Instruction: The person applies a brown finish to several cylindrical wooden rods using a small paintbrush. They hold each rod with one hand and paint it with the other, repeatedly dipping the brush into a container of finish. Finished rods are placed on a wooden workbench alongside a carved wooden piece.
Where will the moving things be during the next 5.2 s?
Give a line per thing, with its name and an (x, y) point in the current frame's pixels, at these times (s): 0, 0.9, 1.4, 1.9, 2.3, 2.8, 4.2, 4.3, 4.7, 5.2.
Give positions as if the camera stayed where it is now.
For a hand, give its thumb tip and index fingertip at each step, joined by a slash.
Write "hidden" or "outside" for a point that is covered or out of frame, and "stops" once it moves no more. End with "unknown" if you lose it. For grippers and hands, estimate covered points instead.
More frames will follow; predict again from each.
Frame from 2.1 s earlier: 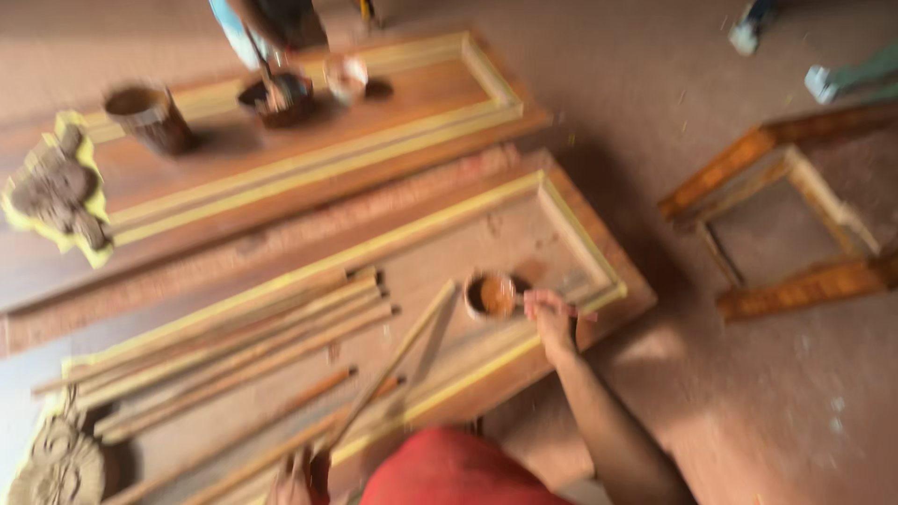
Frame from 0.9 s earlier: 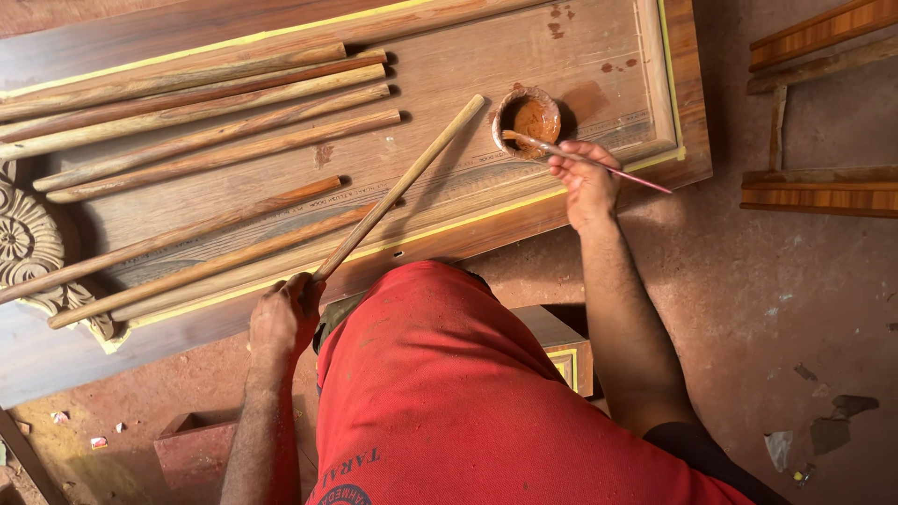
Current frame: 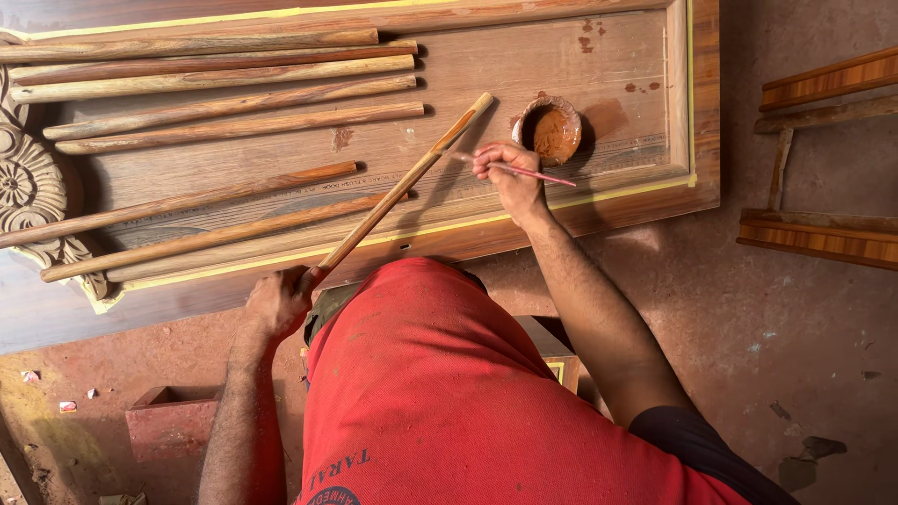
small paintbrush with pink handle: (505, 167) (529, 120) (526, 128) (502, 160) (499, 162) (523, 128) (528, 127) (511, 157) (590, 148) (627, 146)
cylindrical wooden rod: (390, 198) (390, 206) (385, 217) (384, 216) (383, 217) (382, 220) (380, 218) (381, 220) (374, 220) (372, 220)
left hand: (319, 264)/(312, 290) (314, 266)/(330, 293) (321, 276)/(315, 298) (322, 279)/(315, 290) (326, 282)/(313, 290) (327, 284)/(314, 289) (325, 283)/(316, 292) (325, 283)/(315, 292) (321, 283)/(307, 284) (310, 285)/(303, 270)
right hand: (487, 160)/(479, 159) (510, 113)/(506, 110) (500, 130)/(494, 127) (483, 164)/(473, 163) (479, 162)/(466, 164) (506, 126)/(495, 125) (506, 130)/(498, 126) (495, 154)/(487, 152) (583, 139)/(578, 136) (610, 142)/(606, 136)

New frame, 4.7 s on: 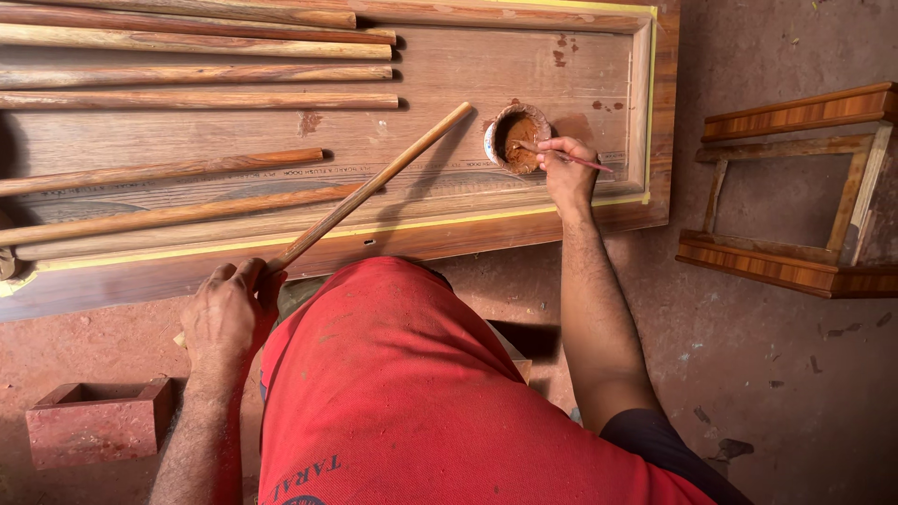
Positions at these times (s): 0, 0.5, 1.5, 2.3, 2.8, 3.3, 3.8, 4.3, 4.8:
small paintbrush with pink handle: (561, 156) (594, 158) (471, 188) (514, 119) (520, 110) (466, 181) (449, 203) (491, 146) (498, 129)
left hand: (281, 271)/(265, 272) (269, 272)/(262, 257) (266, 276)/(261, 254) (265, 276)/(261, 255) (260, 272)/(258, 258) (260, 276)/(259, 258) (268, 281)/(260, 260) stops
right hand: (554, 146)/(550, 143) (579, 152)/(575, 145) (459, 181)/(452, 180) (498, 121)/(491, 117) (507, 115)/(493, 112) (447, 186)/(438, 179) (434, 197)/(428, 198) (472, 137)/(468, 139) (485, 123)/(482, 120)

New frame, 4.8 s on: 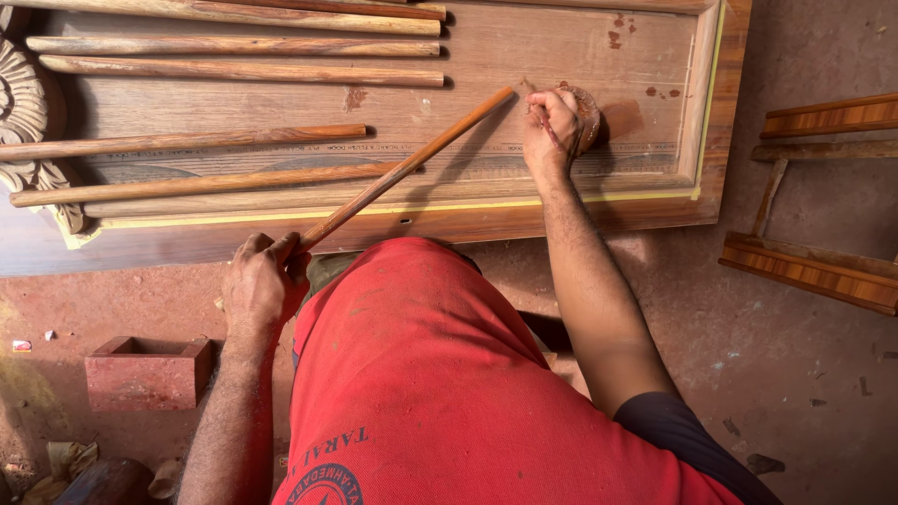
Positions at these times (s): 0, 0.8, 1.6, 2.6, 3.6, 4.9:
small paintbrush with pink handle: (542, 115) (465, 208) (654, 171) (592, 166) (544, 170) (553, 160)
cylindrical wooden rod: (382, 184) (388, 182) (378, 179) (390, 163) (404, 148) (406, 152)
left hand: (305, 254)/(300, 235) (313, 249)/(300, 251) (301, 247)/(300, 256) (244, 248)/(231, 227) (248, 227)/(242, 218) (254, 232)/(252, 220)
right hand: (529, 107)/(526, 105) (456, 201)/(448, 205) (641, 163)/(642, 155) (596, 164)/(591, 154) (528, 161)/(525, 151) (525, 146)/(520, 142)

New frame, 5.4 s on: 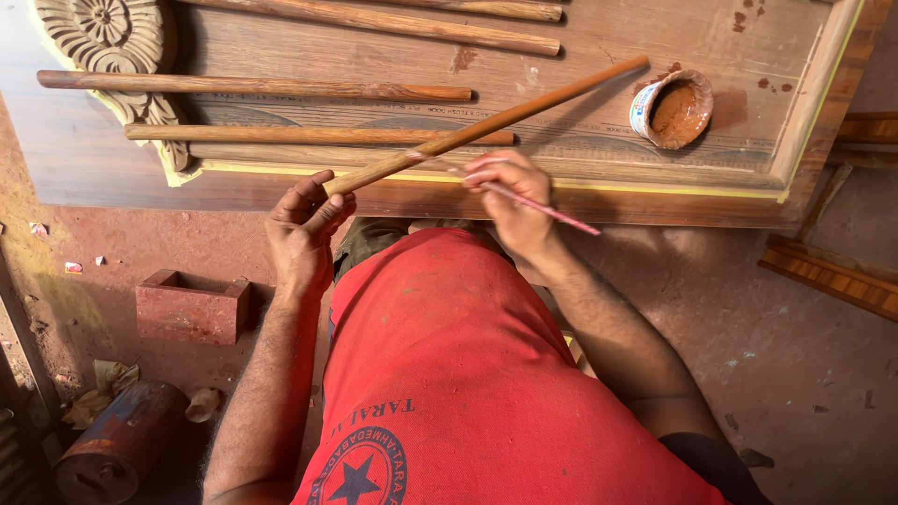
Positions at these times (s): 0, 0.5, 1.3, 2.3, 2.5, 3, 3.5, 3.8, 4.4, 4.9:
small paintbrush with pink handle: (505, 192) (520, 197) (710, 153) (762, 154) (612, 150) (459, 187) (541, 171) (467, 195) (477, 196) (477, 197)
cylindrical wooden rod: (491, 123) (481, 126) (462, 128) (465, 112) (474, 111) (473, 118) stops
left hand: (337, 194)/(330, 172) (343, 200)/(335, 174) (320, 193)/(305, 170) (315, 172)/(296, 141) (326, 174)/(310, 146) (337, 186)/(323, 155) (343, 192)/(332, 161) (341, 186)/(330, 155) (341, 183)/(328, 153) (341, 183)/(330, 147)
right hand: (492, 189)/(475, 186) (491, 184)/(475, 183) (690, 135)/(688, 125) (737, 137)/(740, 128) (598, 150)/(586, 141) (450, 191)/(421, 185) (497, 169)/(471, 164) (457, 201)/(427, 197) (462, 196)/(432, 191) (467, 197)/(436, 193)

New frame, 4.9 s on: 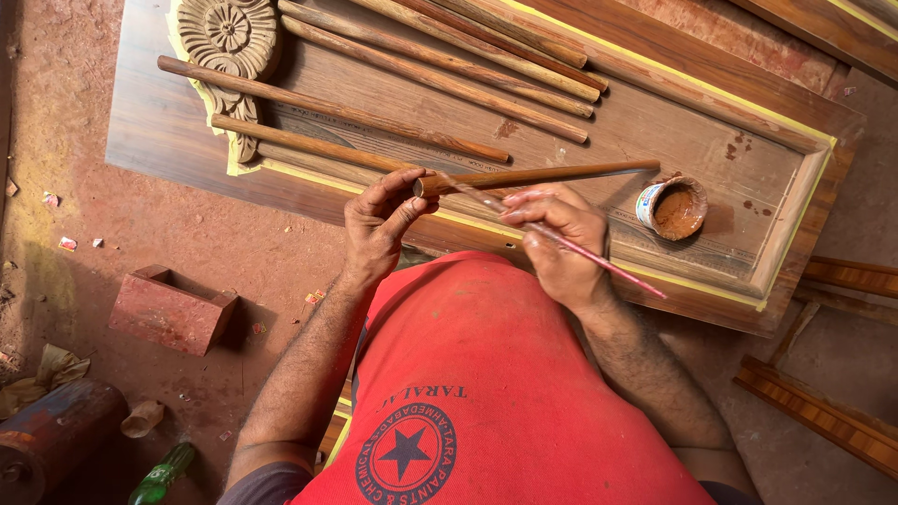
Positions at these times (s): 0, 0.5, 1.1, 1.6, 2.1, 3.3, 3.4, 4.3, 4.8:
small paintbrush with pink handle: (544, 231) (538, 244) (552, 247) (598, 236) (577, 234) (599, 237) (590, 228) (666, 247) (749, 351)
cylindrical wooden rod: (542, 174) (541, 173) (540, 174) (543, 178) (540, 174) (553, 179) (554, 175) (658, 95) (724, 43)
right hand: (534, 231)/(513, 221) (521, 237)/(502, 228) (526, 240)/(503, 227) (566, 216)/(552, 207) (551, 225)/(537, 214) (566, 220)/(550, 211) (566, 222)/(550, 213) (657, 230)/(656, 222) (735, 319)/(746, 314)

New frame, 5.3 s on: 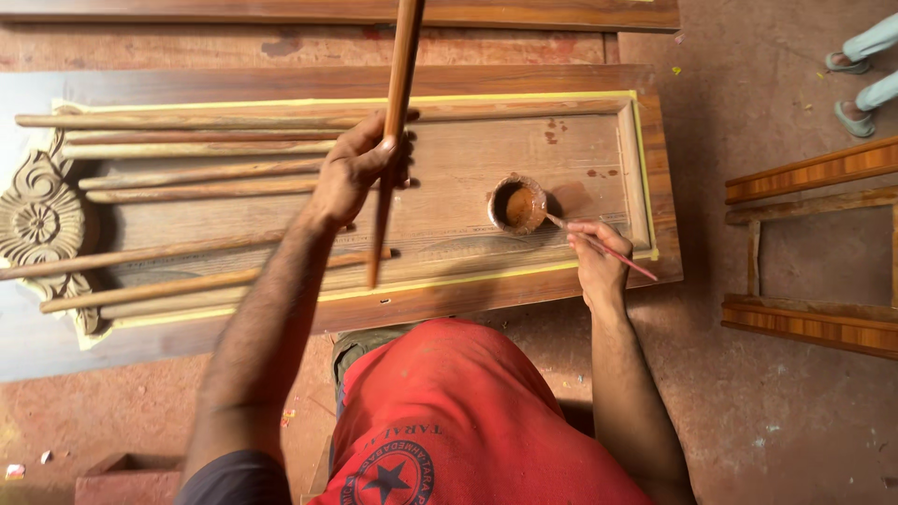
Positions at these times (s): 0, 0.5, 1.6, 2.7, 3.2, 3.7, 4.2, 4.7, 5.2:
small paintbrush with pink handle: (596, 244) (567, 219) (616, 235) (474, 225) (514, 226) (512, 235) (512, 252) (488, 280) (485, 290)
cylindrical wooden rod: (394, 126) (345, 280) (358, 294) (352, 302) (354, 295) (352, 277) (245, 204) (238, 217) (263, 216)
left hand: (392, 143)/(408, 127) (338, 311)/(326, 293) (351, 311)/(349, 302) (350, 315)/(346, 305) (339, 305)/(349, 307) (337, 297)/(343, 292) (239, 209)/(255, 183) (237, 230)/(251, 192) (116, 156)/(130, 177)
right hand: (573, 237)/(571, 228) (554, 210)/(550, 206) (599, 224)/(596, 218) (464, 220)/(455, 218) (501, 223)/(492, 214) (494, 229)/(491, 221) (492, 245)/(489, 236) (475, 273)/(471, 262) (474, 279)/(470, 269)

